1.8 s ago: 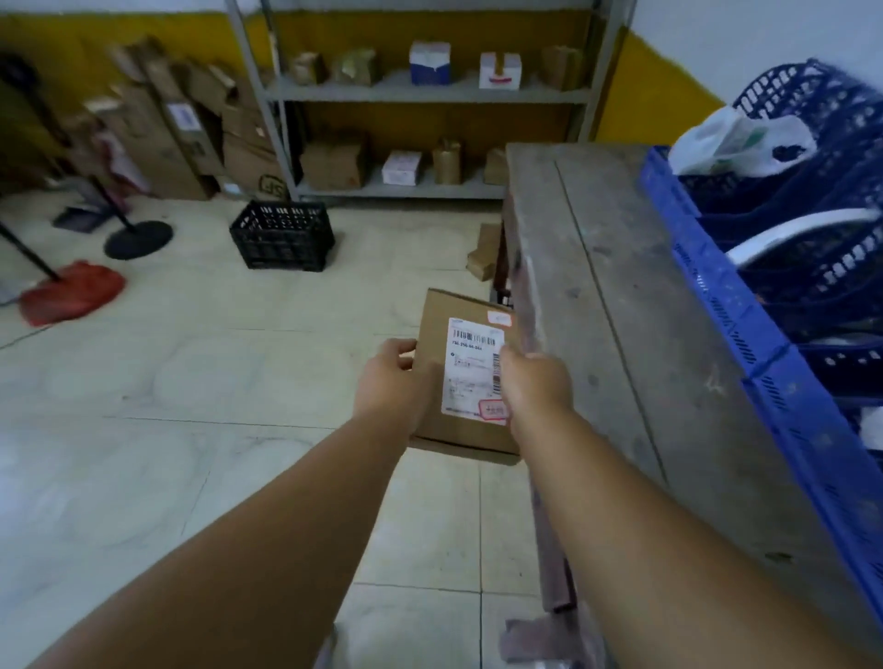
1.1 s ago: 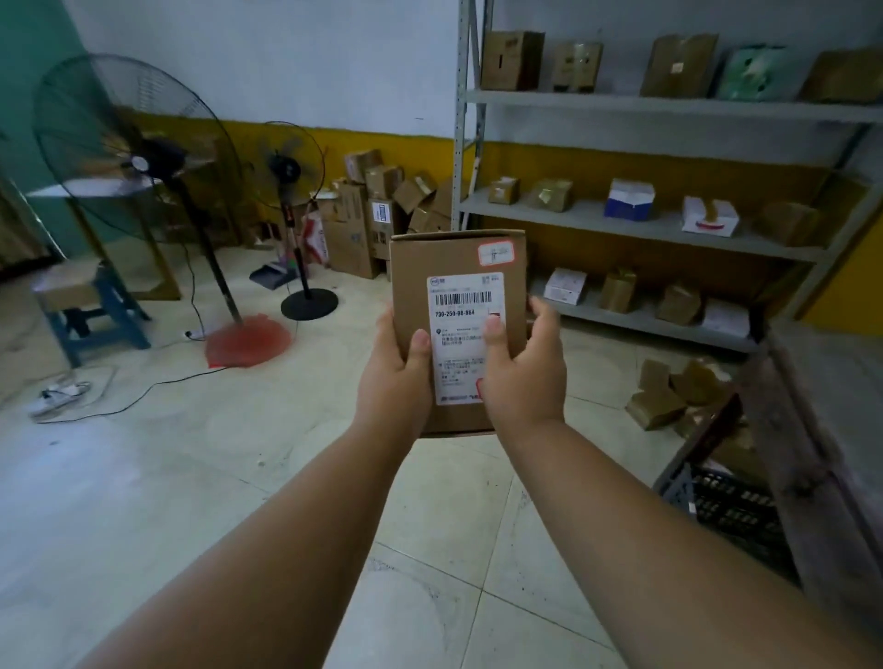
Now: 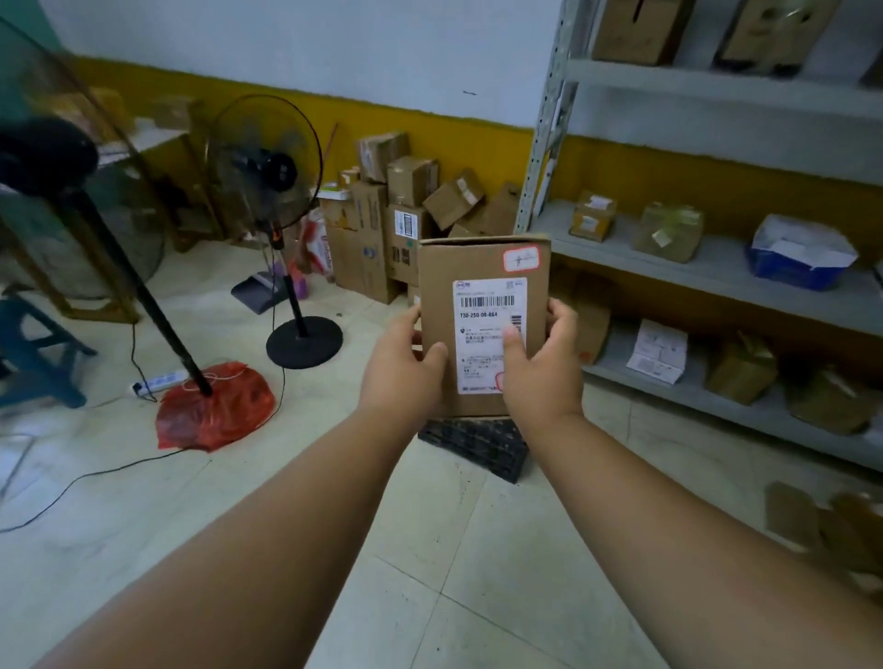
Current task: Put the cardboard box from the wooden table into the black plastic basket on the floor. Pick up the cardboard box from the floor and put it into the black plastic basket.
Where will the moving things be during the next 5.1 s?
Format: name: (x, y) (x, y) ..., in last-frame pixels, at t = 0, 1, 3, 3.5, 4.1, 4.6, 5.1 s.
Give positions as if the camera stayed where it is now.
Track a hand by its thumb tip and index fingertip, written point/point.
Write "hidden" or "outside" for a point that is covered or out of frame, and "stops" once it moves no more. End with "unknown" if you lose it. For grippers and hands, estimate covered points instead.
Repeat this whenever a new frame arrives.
small cardboard box with white shipping label: (483, 327) (493, 232) (453, 409) hidden hidden hidden hidden
left hand: (440, 337)/(428, 297) (472, 228)/(477, 217) unknown
right hand: (512, 322)/(541, 298) (505, 239)/(520, 236) (458, 416)/(460, 423) (477, 338)/(475, 341) (584, 244)/(600, 235) (788, 336)/(848, 344) outside

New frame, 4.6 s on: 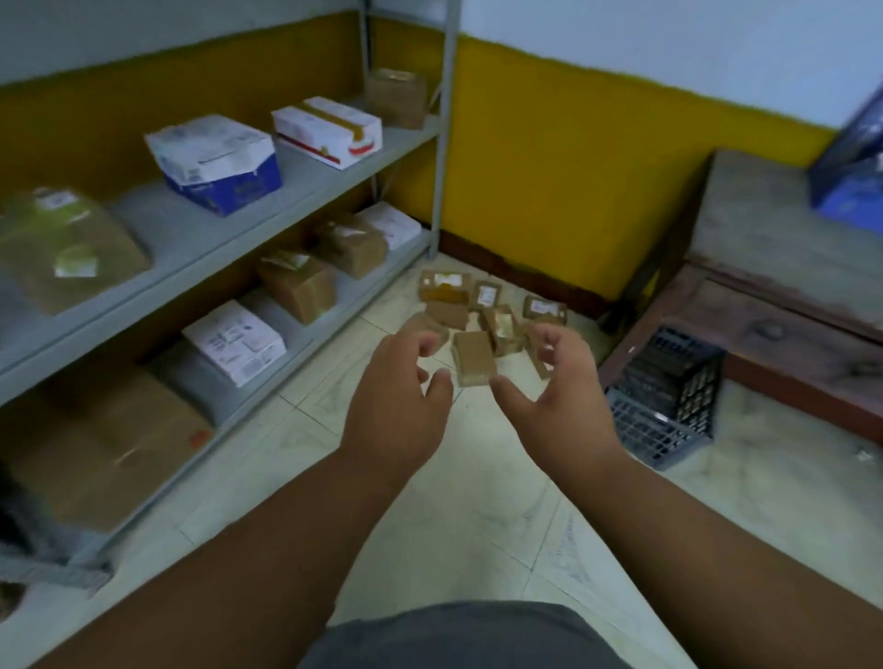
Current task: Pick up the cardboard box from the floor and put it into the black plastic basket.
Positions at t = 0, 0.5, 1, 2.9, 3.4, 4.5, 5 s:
flat cardboard box with white label and two red-edged stickers: hidden (532, 330) (532, 330) (540, 362) (545, 271) (462, 139) (152, 388)
left hand: (446, 363)/(441, 332) (475, 259)/(477, 246) (490, 198)/(492, 186) (534, 350)/(534, 352) (542, 246)/(536, 252) (467, 113)/(452, 119) (175, 423)/(146, 417)
right hand: (490, 372)/(528, 324) (505, 247)/(533, 217) (500, 196)/(518, 177) (546, 350)/(557, 361) (560, 252)/(565, 264) (493, 106)/(493, 107) (239, 333)/(228, 326)

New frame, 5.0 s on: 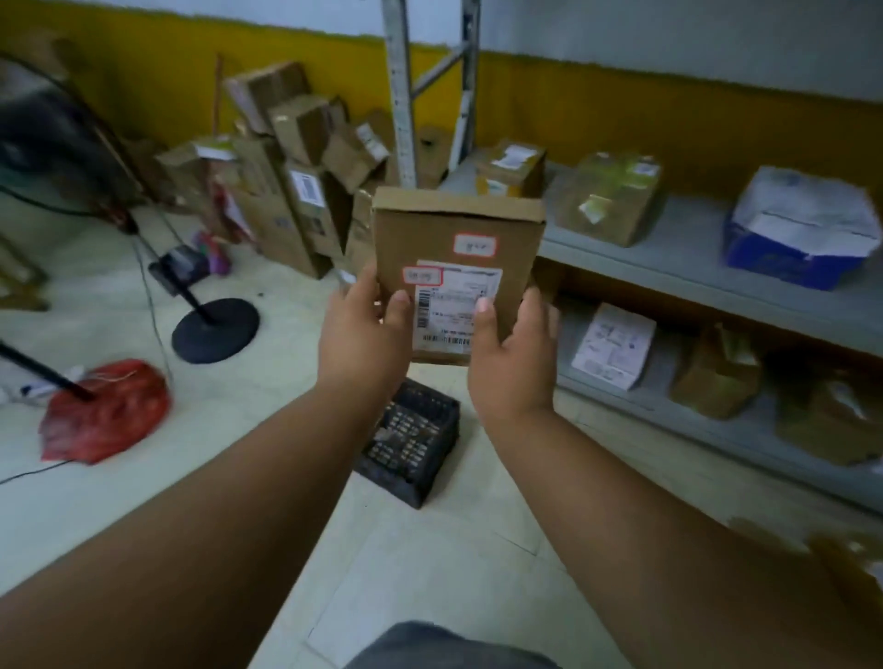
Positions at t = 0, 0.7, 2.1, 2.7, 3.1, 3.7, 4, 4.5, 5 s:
flat cardboard box with white label and two red-edged stickers: (453, 279) (328, 224) (386, 429) (384, 440) (385, 442) hidden hidden hidden hidden
left hand: (401, 292)/(406, 277) (285, 237)/(285, 217) (361, 430)/(367, 429) (362, 444)/(366, 442) (356, 439)/(361, 434) (342, 359)/(352, 353) (341, 275)/(355, 266) (442, 320)/(466, 309) (663, 515)/(701, 502)
right hand: (486, 297)/(501, 291) (352, 228)/(371, 228) (391, 432)/(397, 440) (384, 446)/(393, 450) (380, 446)/(394, 447) (354, 362)/(371, 356) (350, 290)/(371, 279) (464, 356)/(514, 361) (707, 567)/(830, 630)

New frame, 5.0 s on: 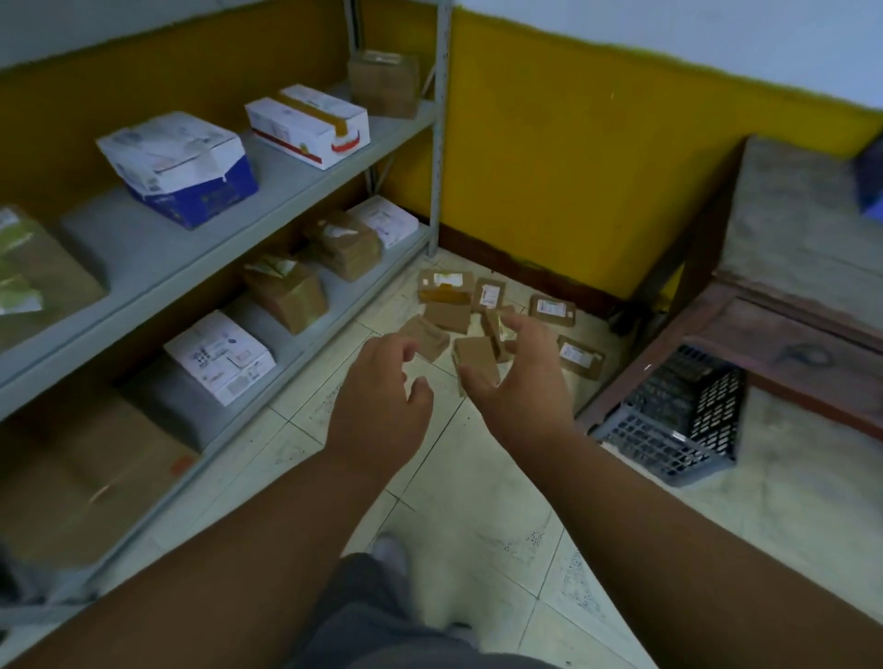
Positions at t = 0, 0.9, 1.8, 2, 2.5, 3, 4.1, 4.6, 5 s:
long cardboard box with yellow tape and white label: (446, 286) (446, 286) (446, 286) (446, 286) (438, 284) (461, 222) (422, 118) (254, 424) (60, 594)
left hand: (422, 376)/(419, 345) (492, 200)/(495, 187) (444, 222)/(448, 222) (445, 248)/(447, 251) (447, 284)/(449, 284) (450, 212)/(447, 216) (416, 109)/(406, 117) (257, 473)/(251, 473) outside
right hand: (461, 363)/(501, 314) (516, 197)/(536, 178) (456, 220)/(462, 213) (455, 252)/(460, 248) (444, 276)/(449, 268) (466, 211)/(473, 212) (442, 98)/(450, 101) (286, 390)/(298, 371) (90, 549)/(123, 515)

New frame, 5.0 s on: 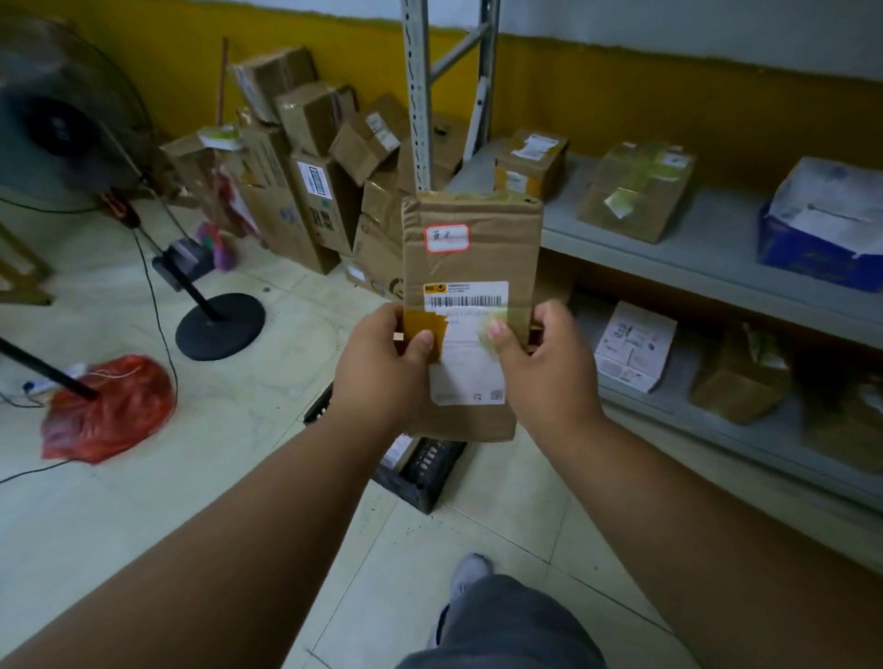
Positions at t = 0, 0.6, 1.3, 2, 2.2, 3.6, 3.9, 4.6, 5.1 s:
long cardboard box with yellow tape and white label: (466, 317) (388, 247) (397, 374) (422, 435) (426, 436) (380, 380) hidden hidden hidden
left hand: (426, 326)/(427, 310) (370, 253)/(376, 249) (390, 376)/(392, 379) (411, 433)/(413, 435) (418, 435)/(418, 439) (376, 360)/(395, 354) (373, 296)/(395, 287) (672, 525)/(725, 515) outside
right hand: (493, 319)/(514, 326) (416, 259)/(428, 269) (412, 385)/(432, 377) (410, 444)/(435, 435) (409, 448)/(426, 438) (401, 367)/(413, 355) (391, 299)/(419, 285) (708, 606)/(844, 654) outside

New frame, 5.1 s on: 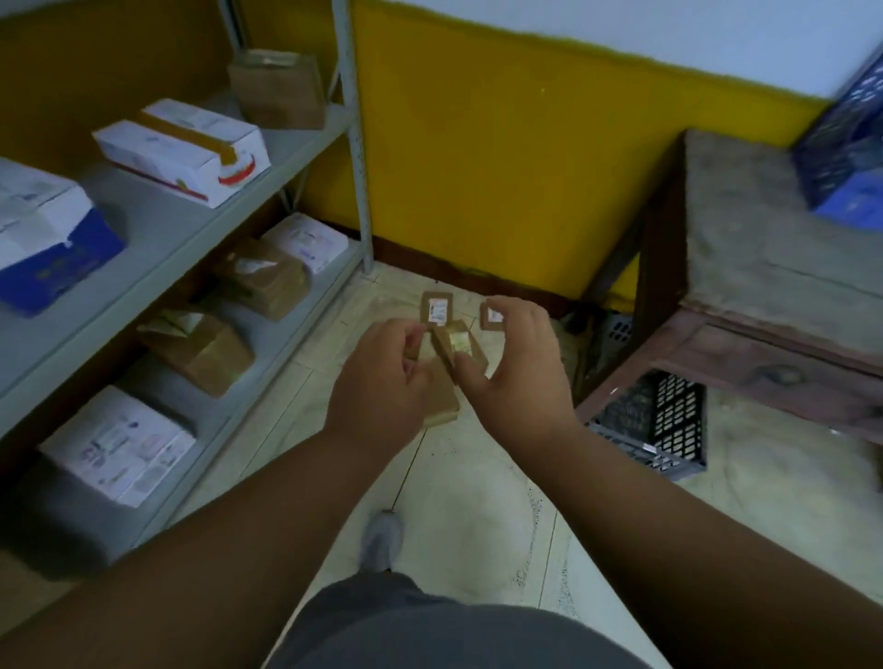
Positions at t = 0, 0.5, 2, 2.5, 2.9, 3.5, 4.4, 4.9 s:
flat cardboard box with white label and red-edged stickers at opposite corners: (437, 309) (437, 309) (440, 312) (434, 287) (421, 146) (340, 49) outside hidden
left hand: (419, 357)/(426, 331) (467, 233)/(479, 209) (429, 313)/(426, 305) (421, 273)/(416, 277) (400, 118)/(390, 108) outside unknown
right hand: (459, 356)/(484, 303) (485, 231)/(509, 201) (442, 311)/(446, 309) (438, 281)/(447, 281) (430, 114)/(443, 109) outside outside unknown

